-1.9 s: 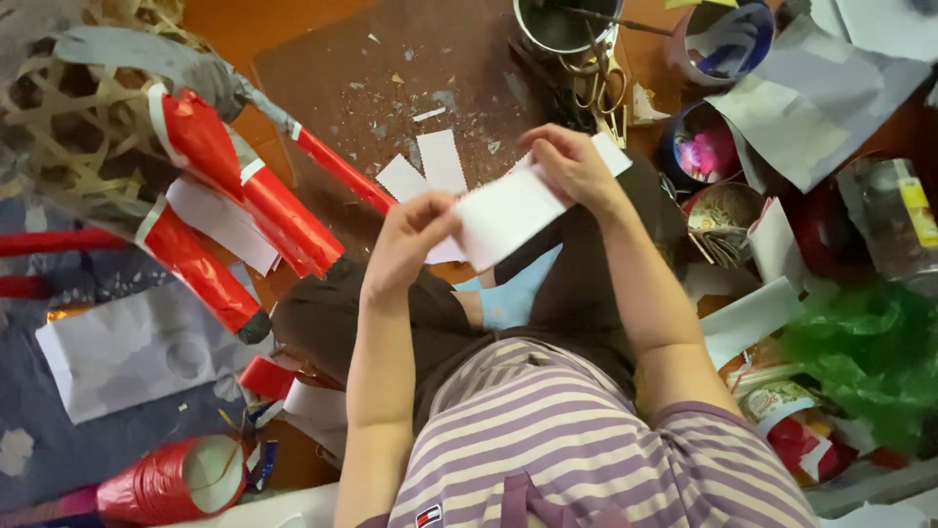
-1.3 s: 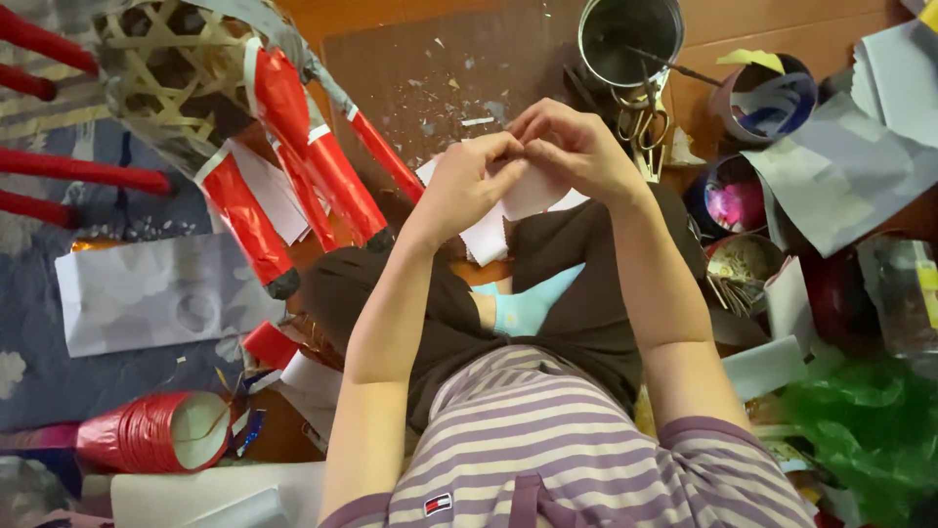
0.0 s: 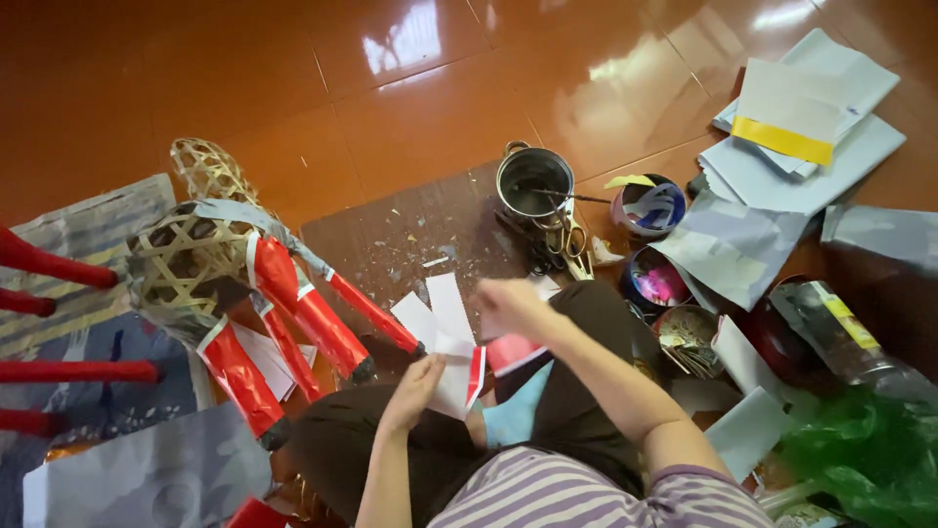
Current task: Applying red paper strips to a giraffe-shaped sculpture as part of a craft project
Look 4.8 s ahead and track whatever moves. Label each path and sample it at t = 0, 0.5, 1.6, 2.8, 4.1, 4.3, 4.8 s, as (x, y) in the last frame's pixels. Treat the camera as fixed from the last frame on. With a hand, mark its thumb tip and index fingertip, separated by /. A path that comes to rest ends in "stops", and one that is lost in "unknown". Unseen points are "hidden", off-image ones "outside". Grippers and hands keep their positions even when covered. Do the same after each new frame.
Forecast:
red paper strip with white back: (460, 378) (474, 388) (435, 313) (442, 297) (413, 279) (408, 280) (426, 314)
thin dark glue stick: hidden hidden (549, 197) hidden (453, 346) (473, 341) (443, 296)
left hand: (447, 361)/(460, 359) (474, 368)/(473, 350) (450, 349)/(441, 342) (447, 339)/(440, 340) (413, 307)/(422, 308) (408, 307)/(418, 306) (437, 346)/(443, 342)
right hand: (477, 314)/(482, 309) (407, 514)/(400, 519) (539, 220)/(540, 217) (518, 267)/(512, 262) (498, 372)/(483, 354) (508, 373)/(492, 352) (487, 325)/(470, 310)

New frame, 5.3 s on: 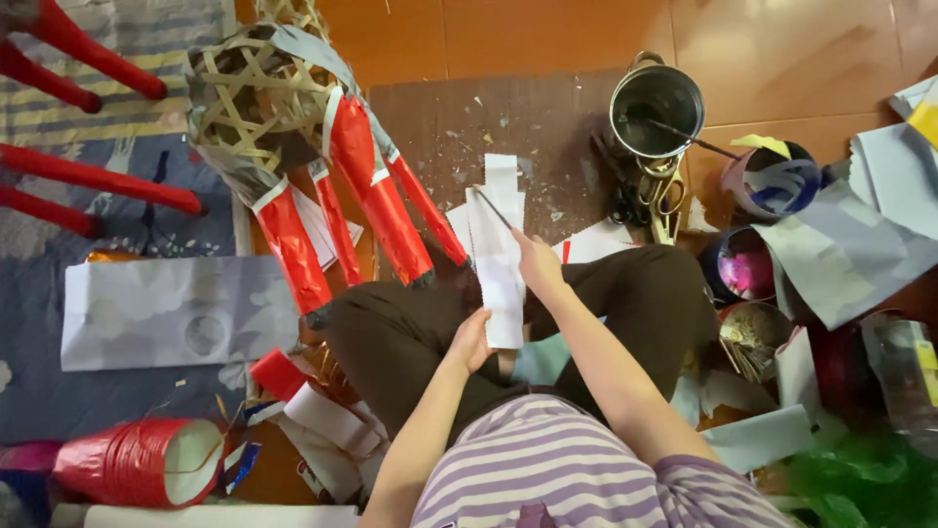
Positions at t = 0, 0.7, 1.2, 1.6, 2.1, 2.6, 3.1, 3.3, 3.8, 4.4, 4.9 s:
red paper strip with white back: (497, 268) (497, 274) (509, 233) (429, 286) (372, 320) (300, 142) (293, 141) (292, 138) (297, 158) (271, 153) (260, 142)
thin dark glue stick: (500, 216) (641, 155) (662, 167) stops
left hand: (492, 309)/(498, 305) (503, 320)/(506, 309) (511, 263)/(504, 244) (339, 324)/(366, 274) (314, 341)/(313, 341) (247, 208)/(248, 217) (192, 192)/(176, 195) (208, 188)/(206, 192) (249, 166)/(246, 155) (257, 188)/(229, 163) (178, 165)/(191, 161)
right hand: (527, 253)/(512, 230) (629, 177)/(628, 172) (565, 265)/(538, 262) (534, 368)/(528, 350) (382, 353)/(393, 353) (230, 162)/(230, 157) (240, 150)/(240, 149) (266, 145)/(266, 144) (284, 150)/(291, 155) (200, 150)/(209, 157) (254, 180)/(250, 134)

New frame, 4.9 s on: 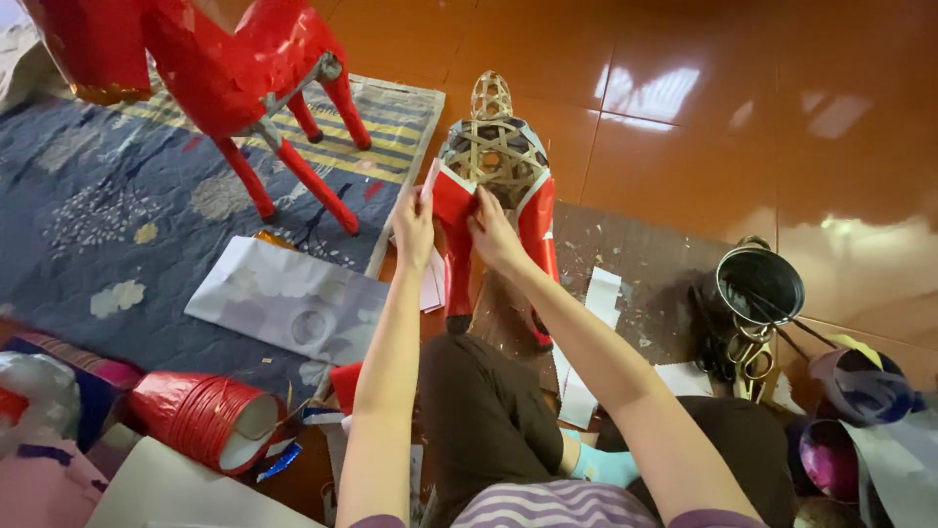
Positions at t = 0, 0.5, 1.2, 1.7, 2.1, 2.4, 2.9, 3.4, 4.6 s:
woven bamboo giraffe sculpture with red legs: (494, 176) (494, 176) (494, 176) (494, 176) (523, 198) (520, 204) (517, 192) (493, 180) (493, 180)
red paper strip with white back: (453, 198) (460, 214) (479, 221) (482, 223) (475, 221) (476, 226) (473, 207) (454, 193) (454, 193)
thin dark glue stick: (778, 329) (778, 329) (778, 329) (778, 329) (778, 329) (778, 329) (778, 329) (778, 329) (626, 317)
left hand: (429, 189)/(433, 190) (434, 194)/(439, 194) (464, 198)/(463, 188) (468, 188)/(470, 193) (458, 245)/(441, 237) (491, 325)/(460, 284) (486, 302)/(460, 266) (562, 393)/(559, 380) (575, 377)/(573, 369)
right hand: (470, 217)/(479, 187) (482, 215)/(478, 208) (498, 221)/(492, 221) (501, 220)/(495, 222) (497, 222)/(493, 229) (508, 261)/(515, 232) (544, 321)/(570, 281) (698, 328)/(696, 323) (650, 357)/(638, 341)

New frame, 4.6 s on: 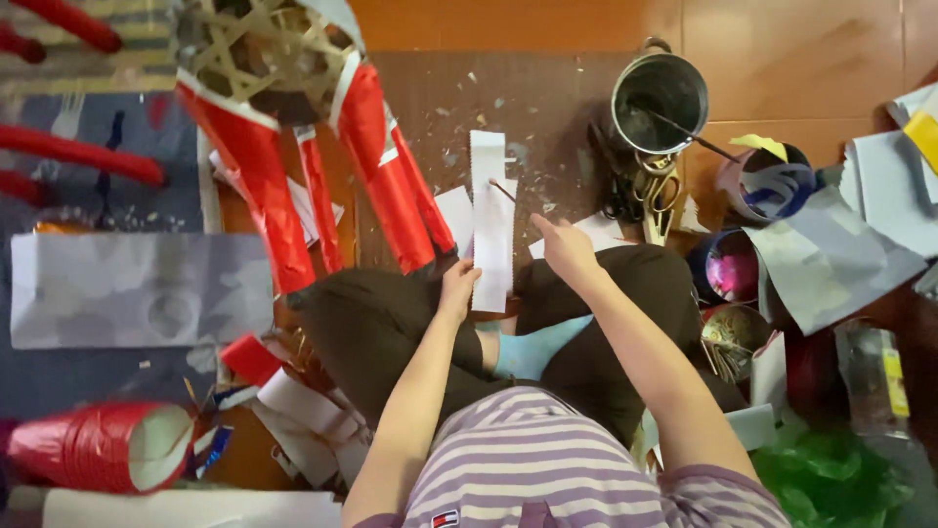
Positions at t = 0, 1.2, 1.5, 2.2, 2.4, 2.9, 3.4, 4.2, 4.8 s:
woven bamboo giraffe sculpture with red legs: (293, 88) (293, 88) (293, 88) (293, 88) (293, 88) (293, 88) (293, 88) (293, 88) (266, 89)
red paper strip with white back: (232, 129) (232, 129) (232, 129) (232, 129) (232, 129) (232, 129) (232, 129) (232, 129) (217, 143)
red paper strip with white back: (490, 220) (464, 194) (468, 207) (385, 190) (327, 152) (223, 176) (252, 168) (308, 145) (339, 125)
thin dark glue stick: (513, 199) (539, 287) (633, 157) hidden hidden hidden hidden hidden hidden
left hand: (483, 270)/(480, 259) (462, 221)/(476, 221) (474, 234)/(476, 216) (358, 192)/(371, 169) (281, 154)/(312, 137) (240, 146)/(297, 142) (263, 164)/(295, 197) (303, 139)/(332, 130) (373, 180)/(330, 115)
right hand: (548, 233)/(533, 219) (557, 323)/(550, 298) (641, 199)/(640, 181) (437, 186)/(431, 188) (388, 121)/(387, 133) (300, 164)/(308, 169) (284, 164)/(292, 165) (319, 143)/(321, 138) (350, 139)/(354, 123)

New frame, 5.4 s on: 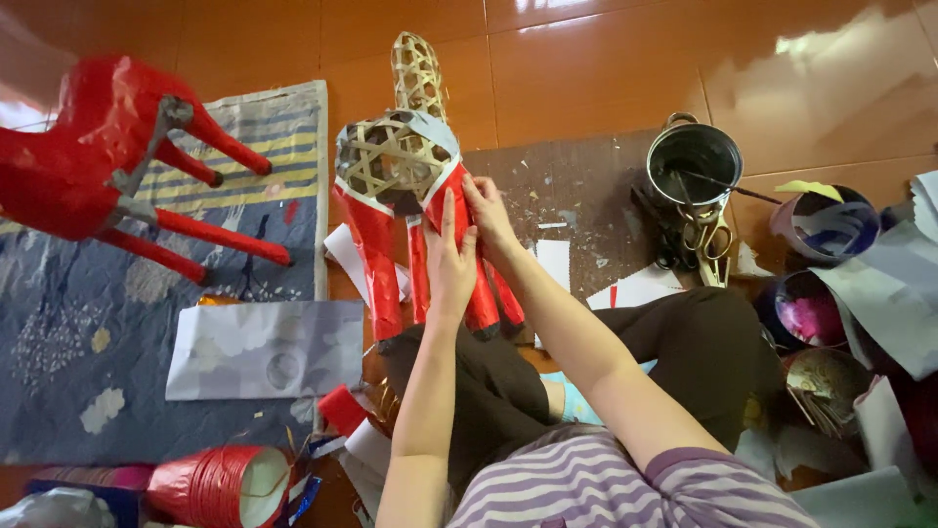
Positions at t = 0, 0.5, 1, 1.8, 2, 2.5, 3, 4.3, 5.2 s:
left hand: (474, 224)/(447, 188) (478, 229)/(450, 192) (498, 266)/(439, 239) (498, 289)/(445, 251) (483, 300)/(440, 263) (437, 313)/(434, 289) (456, 294)/(439, 272) (529, 328)/(532, 328) (541, 310)/(549, 303)
right hand: (463, 173)/(459, 186) (448, 172)/(439, 198) (455, 181)/(472, 148) (493, 166)/(497, 159) (553, 198)/(560, 188) (635, 185)/(641, 175) (476, 189)/(467, 185) (546, 321)/(549, 311) (691, 203)/(689, 198)

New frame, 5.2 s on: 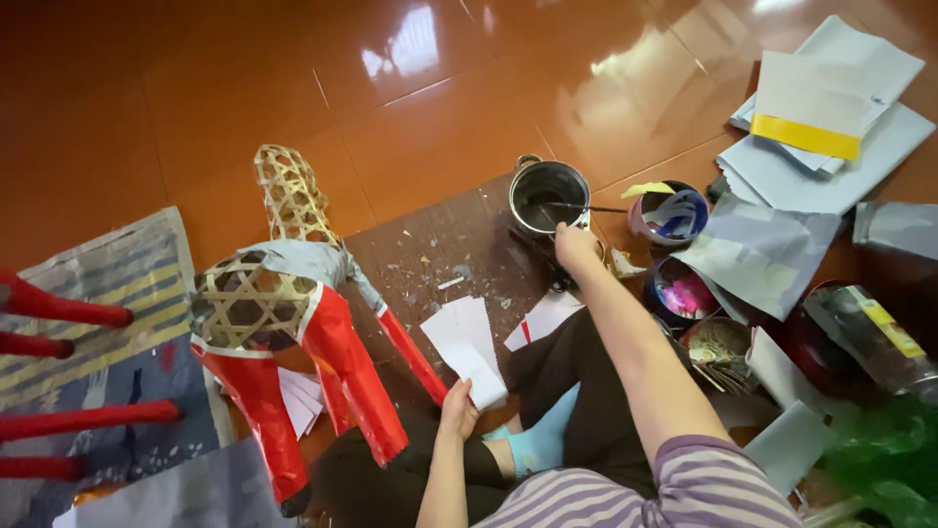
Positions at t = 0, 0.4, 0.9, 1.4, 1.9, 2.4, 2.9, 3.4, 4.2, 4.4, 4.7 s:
red paper strip with white back: (472, 370) (475, 361) (485, 355) (470, 341) (466, 351) (465, 358) (455, 356) (462, 352) (365, 323) (321, 342) (264, 348)
thin dark glue stick: hidden (540, 239) (515, 250) (431, 319) (495, 389) (436, 348) (425, 344) (533, 239) (539, 277) stops
left hand: (471, 377)/(477, 366) (484, 367)/(476, 354) (490, 358)/(481, 348) (497, 371)/(487, 356) (473, 372)/(477, 366) (470, 374)/(474, 369) (472, 379)/(474, 374) (468, 366)/(457, 357) (342, 364)/(344, 364) (295, 368)/(312, 349) (274, 360)/(266, 350)
right hand: (566, 236)/(564, 231) (555, 262)/(553, 249) (545, 278)/(536, 271) (495, 338)/(474, 326) (556, 414)/(542, 406) (507, 371)/(490, 353) (485, 364)/(464, 346) (556, 238)/(543, 245) (387, 319)/(391, 318) (348, 311)/(355, 307) (330, 316)/(335, 309)

